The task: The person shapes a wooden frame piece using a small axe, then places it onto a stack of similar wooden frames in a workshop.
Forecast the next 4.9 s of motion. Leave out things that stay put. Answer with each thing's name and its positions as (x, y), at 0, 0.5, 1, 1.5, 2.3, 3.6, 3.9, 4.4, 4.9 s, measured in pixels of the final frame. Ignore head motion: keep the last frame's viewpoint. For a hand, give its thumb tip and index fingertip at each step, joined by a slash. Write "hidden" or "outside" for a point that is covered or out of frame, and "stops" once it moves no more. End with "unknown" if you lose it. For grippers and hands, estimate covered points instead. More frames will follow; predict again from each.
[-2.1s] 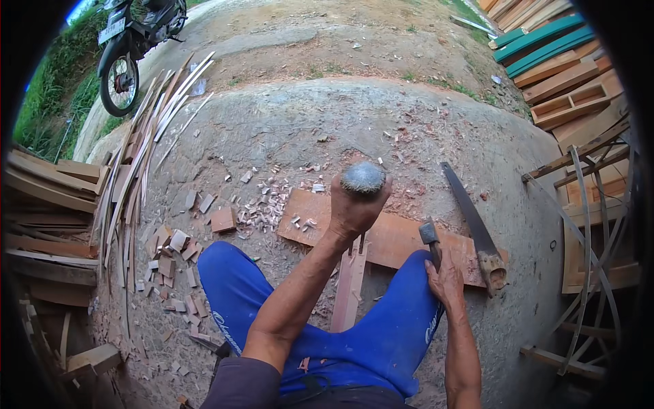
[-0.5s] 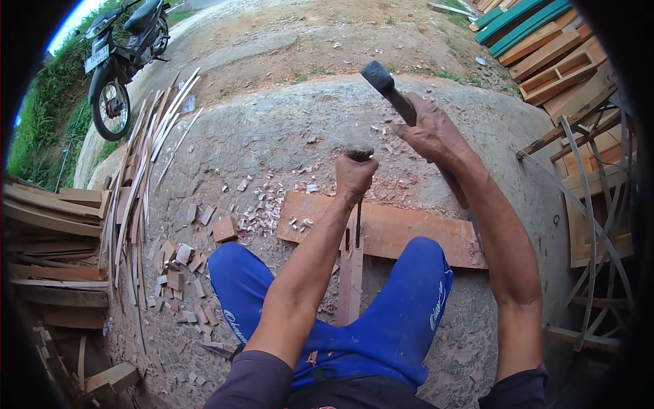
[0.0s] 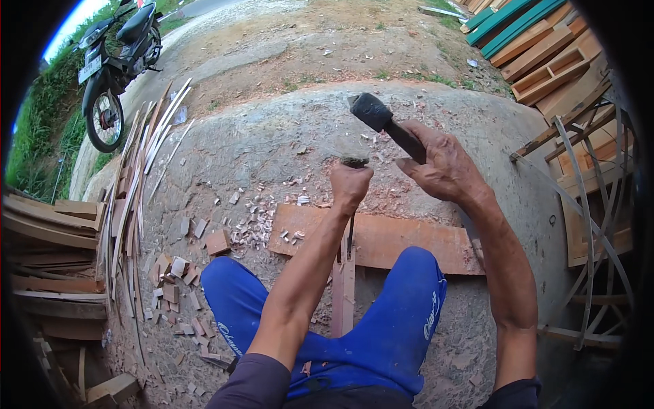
narrow chisel with mushroomed handle: (353, 204) (350, 217) (351, 204) (346, 201) (286, 184) (324, 228) (351, 232) (353, 264) (355, 296)
small axe with wooden handle: (401, 136) (376, 172) (423, 242) (415, 245) (420, 230) (425, 234) (427, 242) (386, 255) (418, 256)
left hand: (367, 169)/(364, 176) (368, 173)/(367, 175) (359, 170)/(357, 178) (362, 169)/(357, 176) (334, 176)/(318, 174) (354, 221)/(343, 227) (376, 230)/(364, 228) (371, 235)/(374, 222) (379, 328)/(371, 324)
right hand: (402, 160)/(403, 138) (405, 185)/(392, 171) (412, 255)/(420, 238) (413, 257)/(421, 246) (417, 241)/(424, 227) (411, 243)/(415, 231) (410, 255)/(416, 240) (410, 273)/(394, 241) (410, 275)/(417, 243)

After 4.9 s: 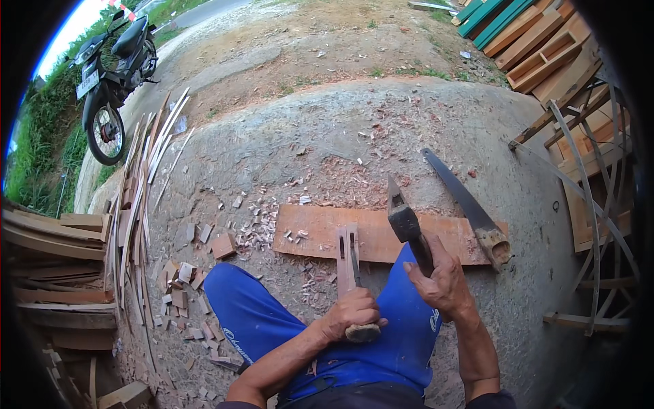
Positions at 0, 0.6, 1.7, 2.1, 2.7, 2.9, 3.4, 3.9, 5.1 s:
narrow chisel with mushroomed handle: (359, 289) (332, 211) (349, 206) (350, 216) (351, 203) (350, 210) (295, 135) (261, 335) (274, 362)
small axe with wooden handle: (418, 245) (426, 262) (423, 260) (378, 171) (418, 239) (428, 243) (434, 246) (453, 236) hidden
long wooden frame piece with two mortise slots: (345, 279) (345, 279) (345, 279) (345, 279) (345, 279) (345, 279) (345, 279) (345, 279) (318, 375)
left hand: (384, 321)/(376, 317) (356, 199)/(345, 203) (361, 168)/(359, 174) (361, 176)/(358, 182) (365, 170)/(361, 176) (355, 165)/(353, 172) (330, 118)/(321, 122) (269, 292)/(257, 288) outside
right hand: (411, 265)/(417, 233) (415, 277)/(423, 250) (410, 273)/(418, 243) (402, 191)/(389, 173) (406, 256)/(412, 234) (414, 257)/(418, 239) (422, 257)/(425, 241) (454, 246)/(456, 229) (349, 259)/(350, 239)

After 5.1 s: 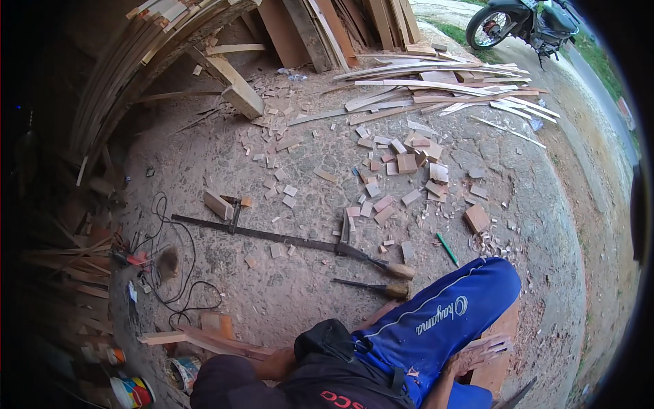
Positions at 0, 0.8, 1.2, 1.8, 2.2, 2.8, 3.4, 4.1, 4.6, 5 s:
wide flat chisel: (380, 264) (380, 264) (380, 264) (368, 248) (378, 263) (444, 239) (461, 257) (475, 312) (485, 336) (495, 359)
short wooden block with tenon: (218, 203) (218, 203) (218, 203) (217, 207) (215, 210) (217, 219) (226, 210) (407, 248) (441, 204) (507, 268)
long wooden frame piece with two mortise slots: (373, 343) (412, 365) (308, 364) (433, 358) stops
left hand: (300, 372)/(304, 356) (293, 357)/(297, 350) (254, 226)/(242, 219) (233, 221)/(229, 219) (229, 223)/(225, 213) (231, 231)/(225, 236) (234, 223)/(234, 222) (386, 259)/(391, 238) (420, 227)/(432, 193) (492, 271)/(503, 246)
right hand: (471, 341)/(489, 340) (462, 327)/(480, 320) (431, 313)/(443, 296) (392, 290)/(390, 271) (406, 291)/(413, 278) (442, 296)/(452, 294) (461, 306)/(464, 309) (451, 332)/(450, 336) (450, 342)/(455, 336) (460, 357)/(465, 350)

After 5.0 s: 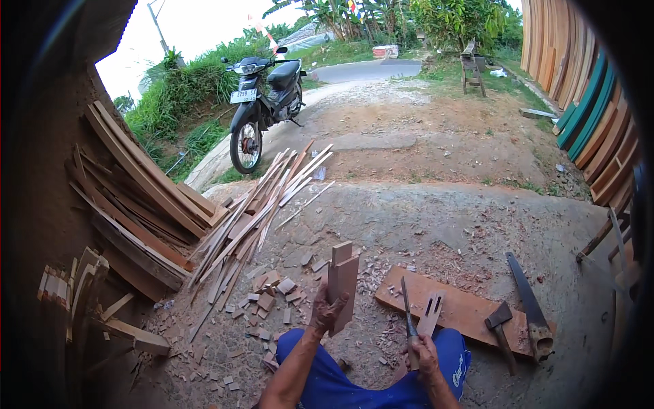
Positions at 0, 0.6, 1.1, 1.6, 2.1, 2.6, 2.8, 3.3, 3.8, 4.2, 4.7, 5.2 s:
wide flat chisel: (410, 322) (428, 334) (426, 333) (421, 336) (421, 336) (425, 337) (426, 331) (422, 331) (422, 329) (424, 330) (413, 316) (422, 324)
short wooden block with tenon: (342, 288) (384, 321) (384, 330) (376, 331) (380, 326) stops
left hand: (347, 298)/(337, 280) (381, 311)/(388, 316) (400, 335)/(387, 316) (398, 331)/(385, 315) (400, 326)/(387, 313) stops
right hand: (413, 344)/(414, 336) (421, 355)/(430, 343) (425, 354)/(432, 333) (419, 354)/(423, 349) (419, 351)/(425, 342) (423, 358)/(429, 342) (425, 354)/(428, 334) (420, 352)/(422, 335) (421, 347)/(423, 332) (425, 348)/(426, 333) (415, 332)/(415, 319) (424, 339)/(424, 328)

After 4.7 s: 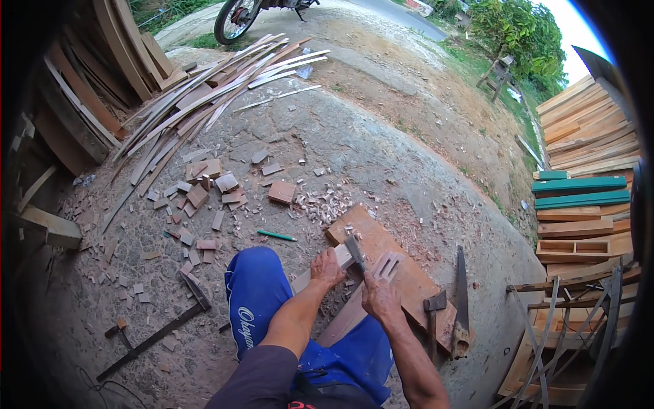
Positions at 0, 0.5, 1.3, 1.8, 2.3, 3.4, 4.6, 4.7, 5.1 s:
wide flat chisel: (363, 269) (370, 279) (367, 271) (381, 285) (373, 293) (371, 294) (373, 290) (373, 289) (371, 282)
left hand: (341, 272)/(330, 254) (342, 273)/(332, 255) (342, 272)/(331, 254) (334, 263)/(315, 236) (337, 277)/(326, 252) stops
right hand: (365, 290)/(368, 275) (374, 301)/(375, 288) (370, 290)/(371, 275) (378, 312)/(390, 289) (371, 321)/(380, 302) (371, 318)/(377, 301) (377, 314)/(380, 298) (375, 312)/(378, 297) (373, 305)/(376, 290)

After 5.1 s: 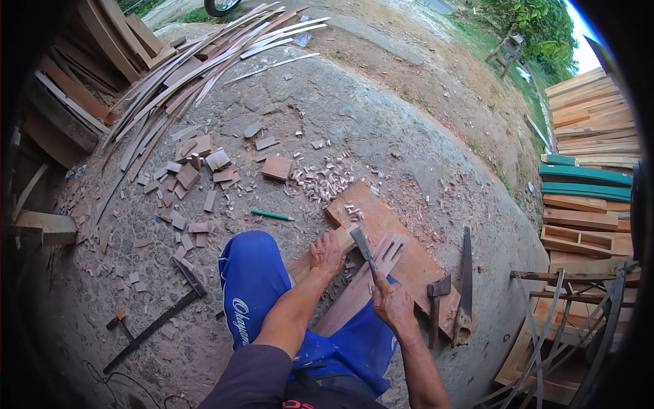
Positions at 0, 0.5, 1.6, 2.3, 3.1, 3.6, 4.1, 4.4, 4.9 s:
wide flat chisel: (373, 267) (389, 257) (378, 281) (377, 282) (376, 279) (377, 270) (374, 257) (399, 267) (375, 283)
short wooden block with tenon: (325, 253) (328, 227) (328, 246) (326, 251) (328, 254) (326, 252) (324, 247) (321, 239) (324, 250)
left hand: (340, 257)/(330, 233) (335, 235)/(322, 224) (336, 259)/(321, 226) (337, 260)/(324, 230) (339, 261)/(325, 235) (339, 261)/(327, 235) (336, 255)/(326, 230) (330, 234)/(317, 219) (338, 262)/(325, 229)
right hand: (375, 292)/(378, 275) (389, 277)/(401, 256) (373, 312)/(387, 289) (376, 312)/(388, 290) (378, 307)/(386, 288) (381, 294)/(385, 278) (377, 270)/(379, 256) (395, 292)/(405, 275) (372, 308)/(383, 287)

